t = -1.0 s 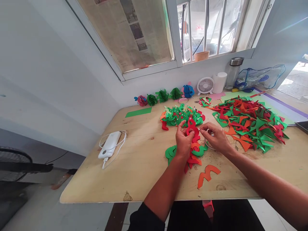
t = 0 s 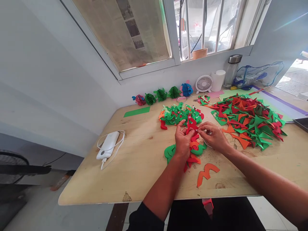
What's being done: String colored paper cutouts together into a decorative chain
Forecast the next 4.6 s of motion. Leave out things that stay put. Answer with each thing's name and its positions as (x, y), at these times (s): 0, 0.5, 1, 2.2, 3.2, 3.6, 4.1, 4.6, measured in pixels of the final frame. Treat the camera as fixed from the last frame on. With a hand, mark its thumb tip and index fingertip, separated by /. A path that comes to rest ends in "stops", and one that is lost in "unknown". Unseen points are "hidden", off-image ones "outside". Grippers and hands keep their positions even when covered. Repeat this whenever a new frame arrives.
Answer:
red paper cutout: (192, 128) (192, 127) (192, 127) (195, 128) (195, 128) (198, 129) stops

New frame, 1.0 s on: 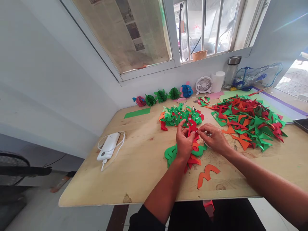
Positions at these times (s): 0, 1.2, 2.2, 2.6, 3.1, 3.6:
red paper cutout: (193, 128) (195, 129) (195, 129) (198, 130) stops

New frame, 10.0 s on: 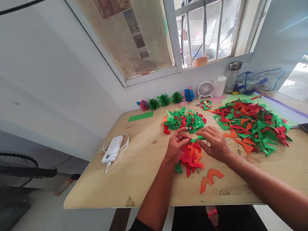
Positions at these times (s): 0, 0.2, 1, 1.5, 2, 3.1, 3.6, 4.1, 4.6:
green paper cutout: (196, 139) (195, 133) (196, 140) (192, 144) (198, 151) (195, 148) (195, 147) stops
left hand: (190, 140)/(186, 129) (185, 136)/(181, 127) (189, 135)/(182, 127) (195, 139)/(185, 127) (203, 146)/(197, 132) (196, 140)/(189, 131) (195, 140)/(189, 131) (196, 140)/(190, 130) (197, 140)/(196, 141)
right hand: (198, 140)/(196, 137) (206, 129)/(206, 135) (199, 140)/(203, 146) (198, 138)/(198, 143) (199, 135)/(195, 135) (201, 135)/(200, 139) (197, 139)/(195, 132) (197, 139)/(195, 132) (198, 138)/(196, 130)

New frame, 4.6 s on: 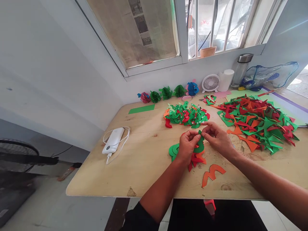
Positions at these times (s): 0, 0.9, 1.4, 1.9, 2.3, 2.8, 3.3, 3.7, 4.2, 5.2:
green paper cutout: (200, 141) (193, 138) (194, 138) (197, 138) (198, 139) (196, 140) (197, 139) (198, 138) (198, 138) (197, 141)
left hand: (202, 135)/(199, 136) (195, 132)/(192, 133) (197, 135)/(196, 133) (198, 137)/(201, 134) (198, 137)/(202, 135) (195, 135)/(197, 134) (197, 138)/(200, 136) (197, 138)/(199, 137) (196, 140)/(199, 139) (196, 141)/(198, 141)
right hand: (202, 133)/(201, 125) (202, 136)/(196, 131) (201, 137)/(203, 140) (202, 138)/(202, 141) (203, 137)/(202, 139) (204, 137)/(204, 140) (203, 139)/(202, 140) (203, 139)/(202, 141) (203, 139)/(202, 141) (202, 142)/(202, 144)

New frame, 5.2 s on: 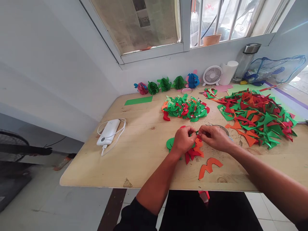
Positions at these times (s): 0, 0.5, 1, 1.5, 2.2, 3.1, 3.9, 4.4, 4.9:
left hand: (195, 135)/(197, 135) (195, 134)/(197, 135) (194, 135)/(197, 135) (194, 135)/(198, 135) (197, 134)/(199, 135) (200, 132)/(200, 132) (198, 129)/(195, 125) stops
right hand: (201, 136)/(201, 138) (200, 136)/(201, 138) (201, 136)/(201, 138) (201, 136)/(201, 138) (200, 135)/(201, 138) (200, 130)/(202, 133) (219, 122)/(217, 124) (216, 125)/(213, 127) (213, 127)/(214, 129)

